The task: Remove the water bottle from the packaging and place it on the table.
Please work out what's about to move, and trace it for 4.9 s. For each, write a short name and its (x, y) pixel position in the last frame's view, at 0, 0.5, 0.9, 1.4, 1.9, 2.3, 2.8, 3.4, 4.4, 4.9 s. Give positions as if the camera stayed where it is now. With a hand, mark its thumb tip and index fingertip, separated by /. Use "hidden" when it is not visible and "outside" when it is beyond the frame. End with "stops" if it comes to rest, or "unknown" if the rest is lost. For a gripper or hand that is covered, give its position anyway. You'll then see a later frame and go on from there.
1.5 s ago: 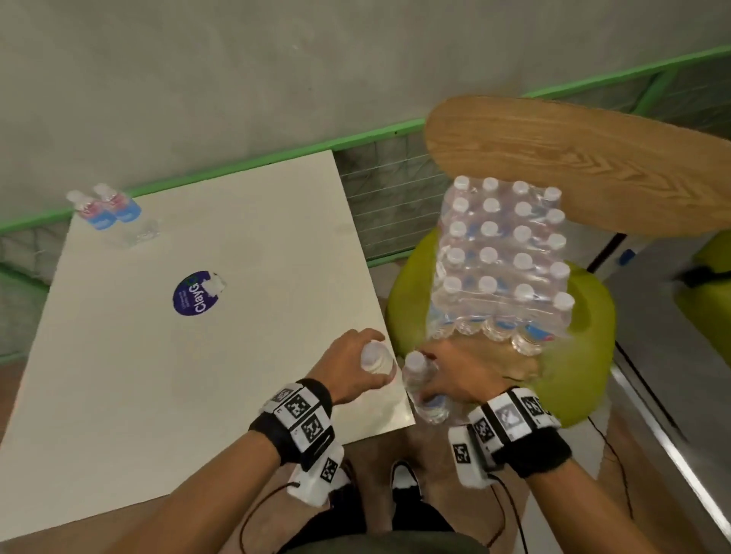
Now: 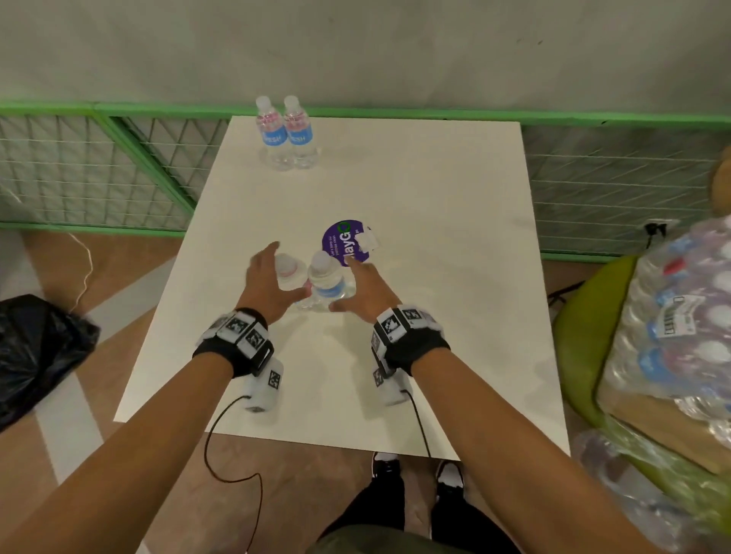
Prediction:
small clear water bottle: outside outside outside outside (723, 480) (651, 429) (589, 410) (377, 371) (264, 313) (260, 314)
small clear water bottle: outside outside outside outside outside outside outside (466, 407) (303, 311) (295, 309)
left hand: (308, 290)/(276, 248) (567, 454)/(570, 448) (729, 455)/outside (702, 444)/(711, 424) outside/(726, 416) (699, 447)/(696, 421) (643, 430)/(631, 400) (410, 377)/(392, 356) (281, 326)/(263, 289) (352, 429)/(344, 427)
right hand: (328, 309)/(345, 261) (590, 461)/(586, 449) outside outside outside (724, 442)/(720, 426) outside (470, 428)/(465, 382) (295, 328)/(313, 299) (417, 429)/(420, 420)

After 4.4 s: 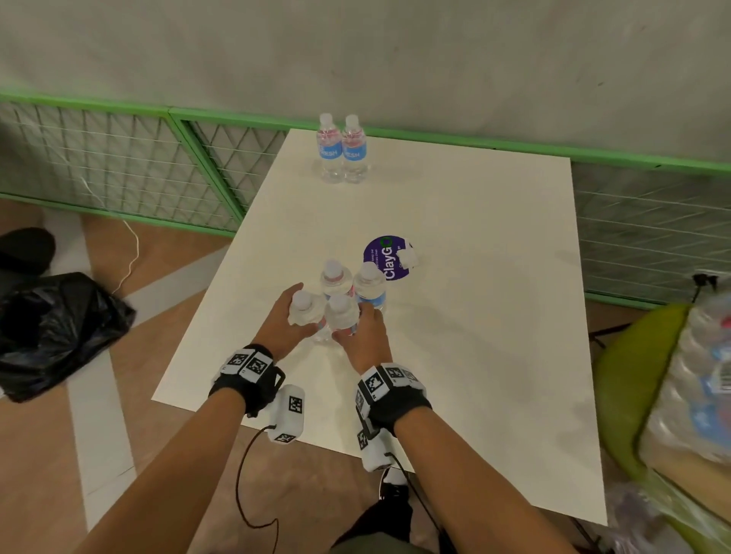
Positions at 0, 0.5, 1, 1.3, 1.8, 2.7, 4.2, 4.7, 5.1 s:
small clear water bottle: outside outside outside outside (710, 508) (541, 416) (386, 324) stops
small clear water bottle: outside outside outside outside outside (668, 526) (402, 296) stops
left hand: (324, 329)/(310, 291) (380, 442)/(373, 438) (679, 523)/(667, 510) (727, 523)/(728, 495) outside (586, 443)/(557, 397) (397, 344)/(385, 293) (576, 457)/(581, 451) outside
right hand: (337, 333)/(355, 308) (449, 451)/(451, 443) outside outside outside (666, 545)/(663, 498) (424, 333)/(435, 294) outside outside

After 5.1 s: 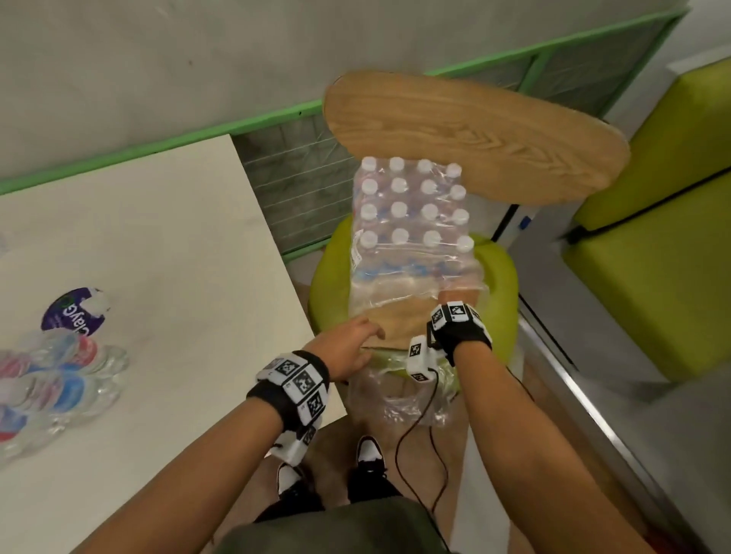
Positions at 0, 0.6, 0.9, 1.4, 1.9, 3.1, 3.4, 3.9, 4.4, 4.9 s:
small clear water bottle: (460, 263) (407, 337) (364, 345) (333, 352) (259, 362) outside outside stops
small clear water bottle: (428, 255) (428, 255) (428, 255) (434, 278) (341, 391) (12, 461) stops
small clear water bottle: (399, 254) (399, 254) (399, 254) (399, 254) (399, 254) (399, 254) (399, 254) (399, 254) (409, 277) (364, 356)
left hand: (371, 350)/(383, 336) (407, 325)/(390, 297) (390, 331)/(376, 307) (365, 343)/(357, 311) (280, 356)/(265, 328) outside outside (276, 407)/(272, 407) (346, 377)/(343, 373) (385, 377)/(377, 319)
right hand: (437, 323)/(442, 307) (407, 321)/(420, 327) (402, 327)/(402, 323) (427, 321)/(426, 300) (330, 409)/(329, 373) outside (27, 512)/(40, 452) (376, 324)/(388, 315) (417, 335)/(410, 320) (368, 359)/(364, 345)

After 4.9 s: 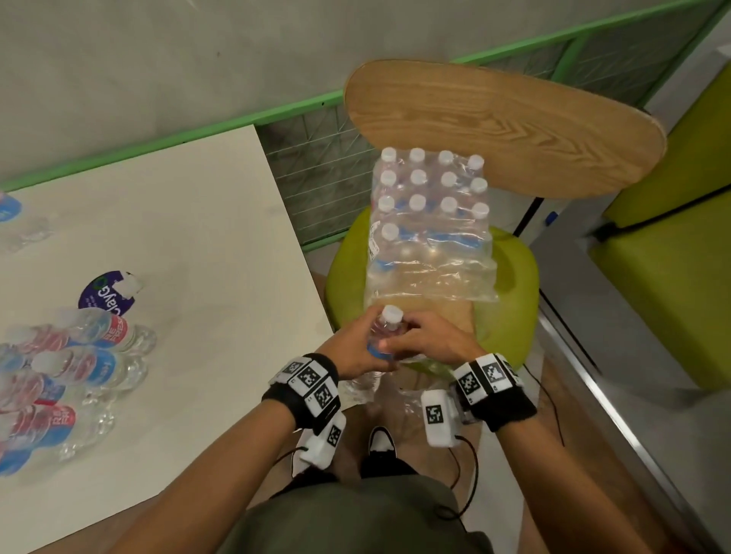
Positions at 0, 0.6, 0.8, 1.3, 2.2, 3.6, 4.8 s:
small clear water bottle: (378, 345) (311, 346) (281, 348) (199, 378) (104, 406) (85, 408) (85, 408)
small clear water bottle: (386, 251) (399, 263) (410, 306) (306, 372) (129, 350) stops
small clear water bottle: (476, 225) (476, 225) (476, 225) (476, 225) hidden (474, 235) (358, 339)
left hand: (398, 367)/(392, 310) (330, 359)/(316, 325) (300, 359)/(282, 323) (219, 387)/(191, 354) (103, 411)/(68, 388) (394, 343)/(405, 325) (369, 340)/(363, 321)
right hand: (382, 348)/(378, 334) (401, 317)/(398, 301) (416, 304)/(420, 295) (293, 389)/(301, 347) (113, 373)/(115, 330) (450, 289)/(451, 280) (450, 296)/(452, 283)

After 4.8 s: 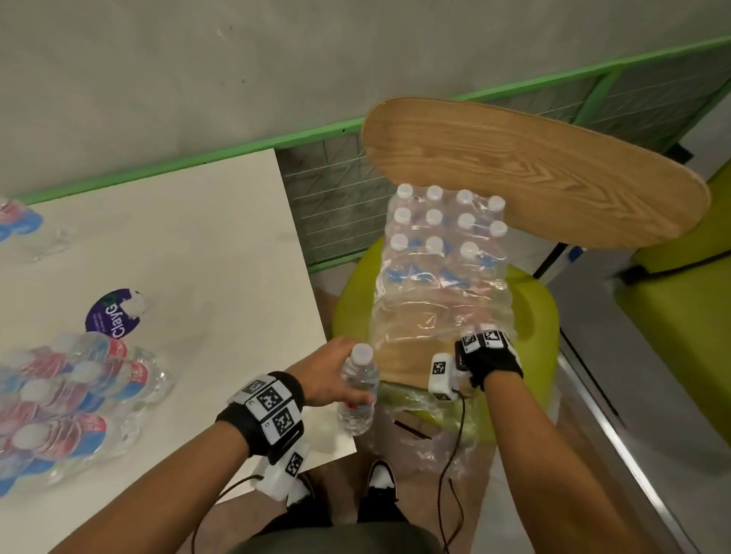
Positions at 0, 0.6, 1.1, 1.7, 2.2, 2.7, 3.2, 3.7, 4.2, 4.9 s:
small clear water bottle: (358, 390) (293, 385) (173, 428) (110, 423) (103, 423) (114, 421) stops
small clear water bottle: (465, 273) (435, 355) (284, 431) (161, 347) (133, 341) stops
small clear water bottle: (429, 263) (429, 263) (429, 263) (429, 263) (429, 263) (429, 263) (429, 263) (405, 386) (336, 390) (296, 382)
small clear water bottle: (395, 260) (395, 260) (395, 260) (395, 260) (395, 260) (395, 260) (395, 260) (395, 260) (395, 260) (426, 351)
left hand: (368, 394)/(363, 370) (312, 398)/(305, 366) (198, 435)/(183, 398) (119, 442)/(112, 401) (112, 466)/(108, 404) (272, 428)/(284, 418) (333, 403)/(340, 389) (392, 412)/(390, 358) (360, 403)/(351, 359) (317, 397)/(304, 357)
right hand: (460, 345)/(463, 329) (441, 348)/(444, 358) (280, 451)/(291, 407) (149, 363)/(168, 326) (139, 363)/(151, 318) (361, 388)/(361, 387) (434, 330)/(431, 339) (395, 379)/(405, 359) (423, 339)/(422, 332) (427, 344)/(435, 343)

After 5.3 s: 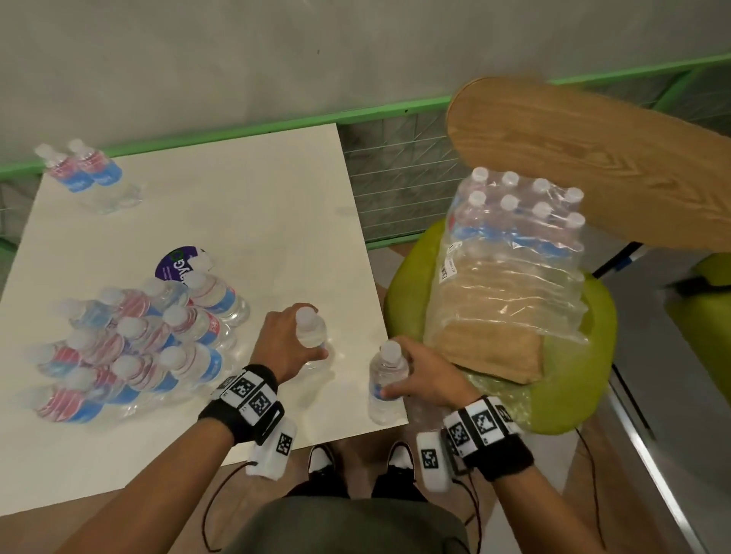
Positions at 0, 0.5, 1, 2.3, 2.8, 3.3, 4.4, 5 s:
small clear water bottle: (312, 337) (246, 323) (229, 320) (244, 319) (244, 319) (244, 319) (244, 319) hidden
small clear water bottle: (387, 382) (277, 341) (235, 355) (239, 356) (239, 356) (239, 356) (239, 356) hidden
small clear water bottle: (567, 236) (567, 236) (567, 236) hidden (527, 269) (464, 371) (374, 347) (280, 312)
small clear water bottle: (533, 227) (533, 227) (533, 227) (533, 227) (533, 227) (533, 227) (516, 303) (329, 366)
left hand: (333, 355)/(317, 317) (257, 339)/(252, 307) (212, 319)/(226, 300) (439, 347)/(467, 307) (449, 344)/(467, 305) (497, 372)/(483, 328) (396, 341)/(380, 320) (300, 307)/(291, 282)
right hand: (380, 398)/(381, 355) (275, 360)/(269, 320) (237, 377)/(246, 339) unknown

